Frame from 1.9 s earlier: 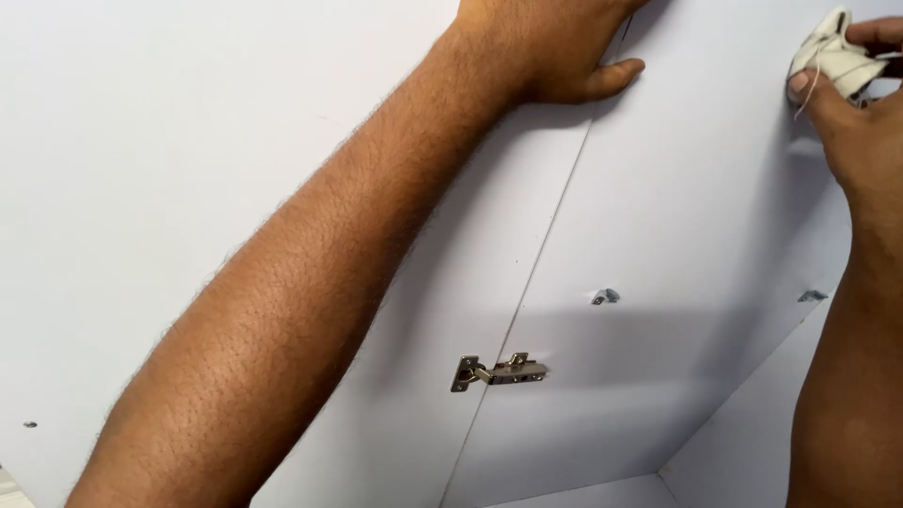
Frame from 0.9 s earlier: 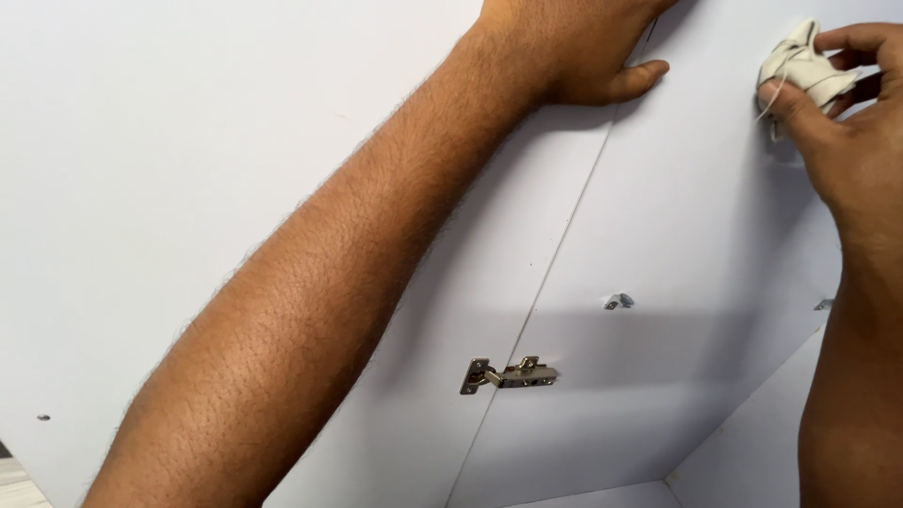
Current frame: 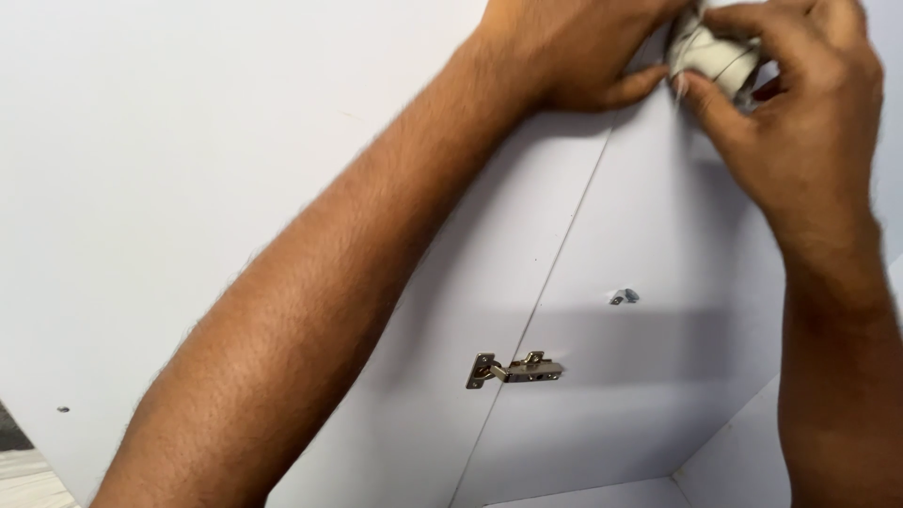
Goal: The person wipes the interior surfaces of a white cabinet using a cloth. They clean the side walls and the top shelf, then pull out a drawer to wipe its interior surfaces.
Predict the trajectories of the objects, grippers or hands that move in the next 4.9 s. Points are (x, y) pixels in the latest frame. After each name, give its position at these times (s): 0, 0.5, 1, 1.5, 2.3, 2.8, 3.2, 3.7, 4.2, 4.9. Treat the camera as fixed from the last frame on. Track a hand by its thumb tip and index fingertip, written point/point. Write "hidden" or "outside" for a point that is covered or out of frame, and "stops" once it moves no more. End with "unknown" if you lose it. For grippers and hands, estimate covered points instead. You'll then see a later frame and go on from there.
off-white cloth: (711, 58) (680, 125) (645, 154) (694, 162) (729, 166) (741, 181) (769, 164) (800, 149) (817, 155) (847, 156)
left hand: (658, 89)/(665, 14) (624, 147)/(673, 17) (628, 165)/(663, 51) (627, 172)/(672, 58) (618, 164)/(657, 52) (616, 164)/(660, 52) (611, 167)/(655, 53) (617, 168)/(652, 59) (617, 166)/(658, 56) (614, 167)/(647, 60)
right hand: (695, 91)/(724, 43) (670, 147)/(684, 103) (641, 167)/(657, 145) (682, 183)/(699, 156) (712, 180)/(736, 156) (734, 195)/(756, 169) (762, 181)/(783, 155) (791, 178)/(815, 150) (807, 182)/(832, 152) (833, 184)/(859, 157)

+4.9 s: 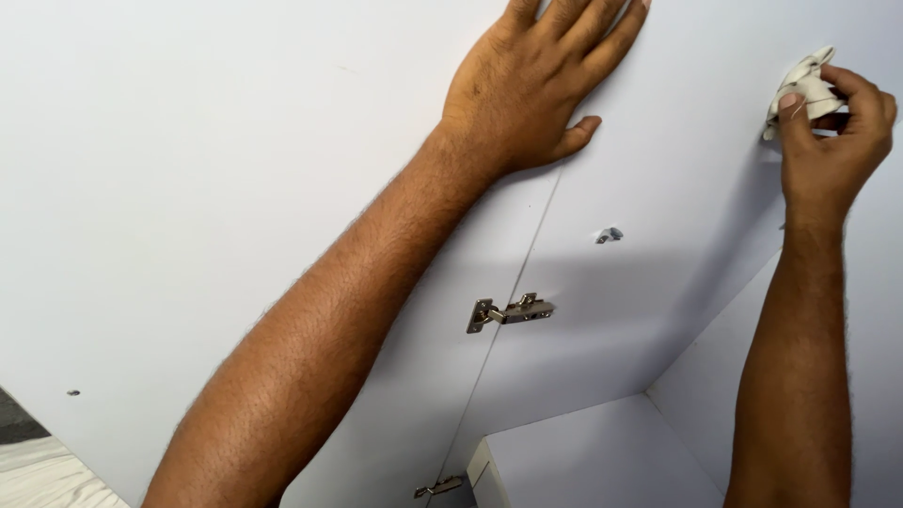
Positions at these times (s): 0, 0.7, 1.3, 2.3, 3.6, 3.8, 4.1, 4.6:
off-white cloth: (804, 89) (827, 88) (840, 109) (827, 133) (757, 171) (757, 174) (743, 183) (720, 181)
left hand: (595, 114)/(627, 1) (592, 115)/(628, 1) (595, 113)/(627, 1) (596, 130)/(626, 10) (590, 133)/(605, 53) (588, 134)/(605, 54) (579, 160)/(592, 82) (573, 169)/(598, 83)
right hand: (791, 117)/(815, 89) (815, 102)/(841, 83) (834, 112)/(859, 96) (820, 149)/(845, 124) (745, 188)/(765, 163) (744, 188)/(765, 165) (731, 192)/(753, 166) (708, 191)/(726, 168)

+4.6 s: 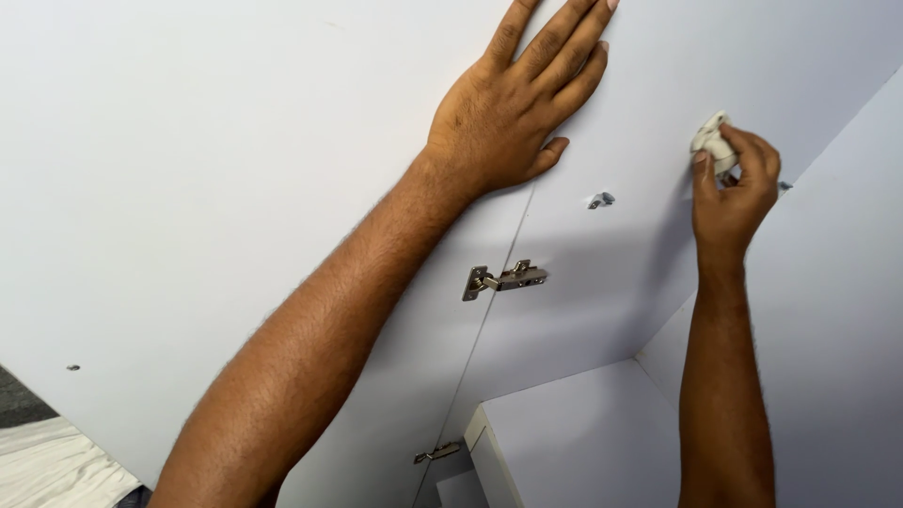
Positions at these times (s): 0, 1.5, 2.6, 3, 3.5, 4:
off-white cloth: (714, 144) (635, 162) (542, 225) (538, 239) (554, 230) (588, 232)
left hand: (567, 132)/(593, 40) (563, 132)/(584, 50) (564, 131)/(593, 49) (563, 130)/(592, 52) (566, 129)/(587, 54) (538, 236)/(567, 156)
right hand: (701, 155)/(720, 131) (637, 173)/(644, 155) (546, 246)/(547, 221) (551, 257)/(548, 238) (558, 251)/(560, 230) (581, 245)/(606, 221)

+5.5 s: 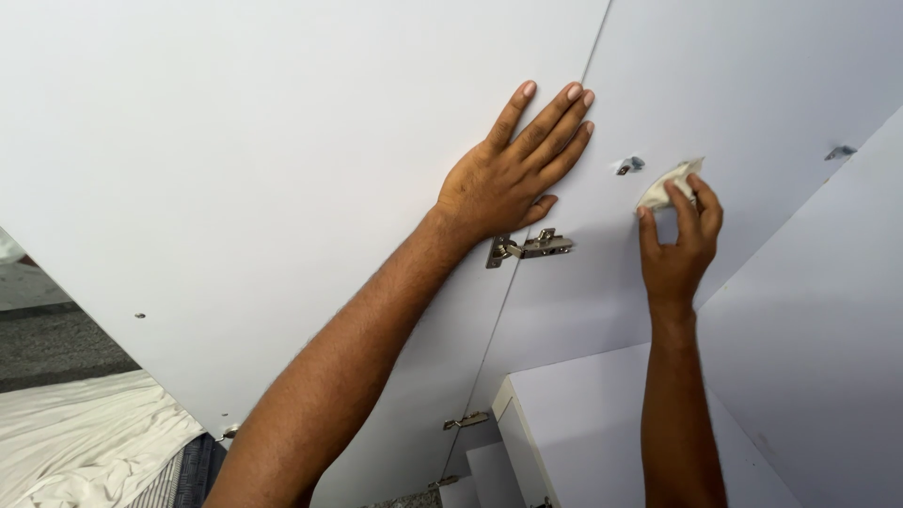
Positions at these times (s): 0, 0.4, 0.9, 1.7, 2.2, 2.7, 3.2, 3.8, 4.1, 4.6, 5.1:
off-white cloth: (669, 185) (674, 180) (688, 167) (698, 184) (688, 197) (672, 206) (581, 275) outside outside outside outside
left hand: (558, 194)/(586, 120) (560, 193)/(587, 119) (557, 192)/(586, 121) (556, 193)/(584, 122) (553, 173)/(573, 124) (549, 220)/(561, 175) (514, 257)/(519, 216) (496, 275)/(503, 236) (483, 272)/(491, 244) (559, 420)/(572, 414) (591, 502)/(617, 470)
right hand: (643, 209)/(666, 184) (660, 202)/(671, 177) (676, 191)/(685, 164) (682, 201)/(702, 174) (676, 216)/(690, 191) (664, 218)/(682, 194) (577, 282)/(584, 262) outside/(592, 493) outside outside outside

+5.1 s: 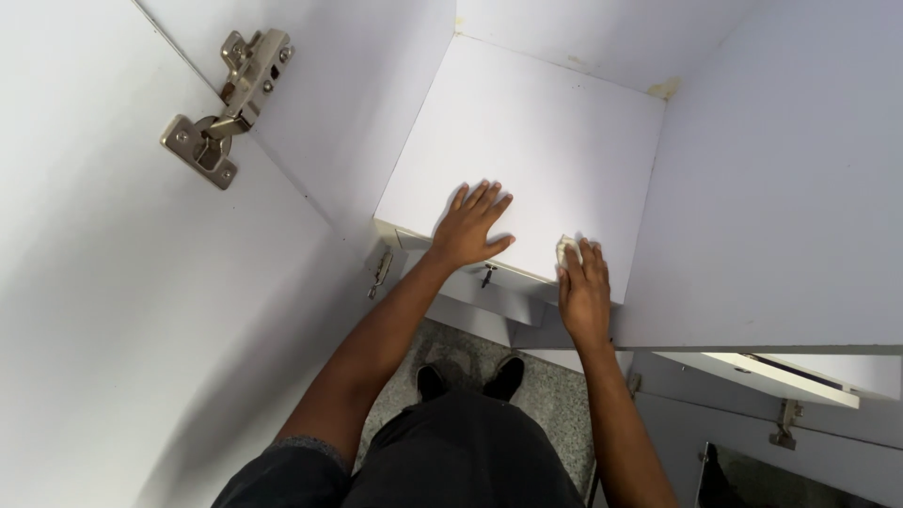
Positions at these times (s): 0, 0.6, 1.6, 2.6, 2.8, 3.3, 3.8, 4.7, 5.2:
off-white cloth: (567, 250) (563, 236) (553, 237) (576, 241) (584, 240) (569, 233) (578, 239) (589, 234) (585, 229)
left hand: (512, 234)/(508, 193) (517, 237)/(509, 190) (517, 238)/(509, 190) (516, 237)/(509, 190) (517, 237)/(509, 190) (517, 238)/(510, 191) (518, 238)/(510, 190) (519, 236)/(508, 189) (512, 214)/(506, 181)
right hand: (562, 267)/(567, 246) (555, 256)/(567, 234) (546, 254)/(558, 229) (616, 236)/(628, 220) (559, 252)/(577, 226) (538, 255)/(553, 227) (562, 252)/(571, 226) (547, 258)/(559, 232) (555, 243)/(565, 217)

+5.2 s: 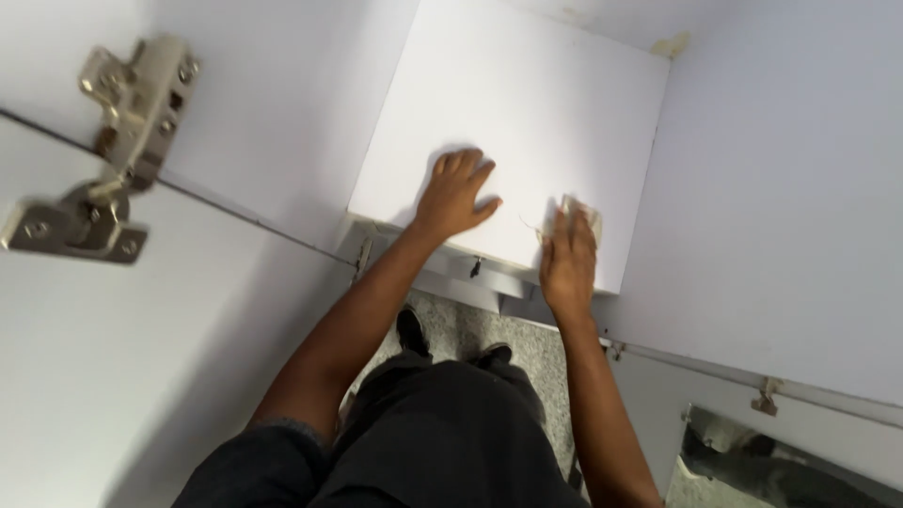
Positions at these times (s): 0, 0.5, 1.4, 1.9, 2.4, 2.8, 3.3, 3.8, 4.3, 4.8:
off-white cloth: (578, 220) (585, 210) (588, 206) (596, 191) (593, 167) (598, 149) (593, 131) (595, 101) (604, 76) (599, 65)
left hand: (499, 205)/(491, 167) (511, 199)/(496, 157) (510, 195)/(499, 150) (509, 184)/(499, 147) (512, 166)/(500, 127) (510, 161)/(497, 121) (513, 158)/(499, 111) stops
right hand: (546, 235)/(557, 206) (554, 221)/(564, 195) (561, 213)/(578, 185) (567, 197)/(582, 170) (567, 174)/(585, 144) (572, 158)/(592, 128) (568, 138)/(585, 111) (571, 110)/(592, 82) (578, 84)/(592, 55) (574, 75)/(592, 44)

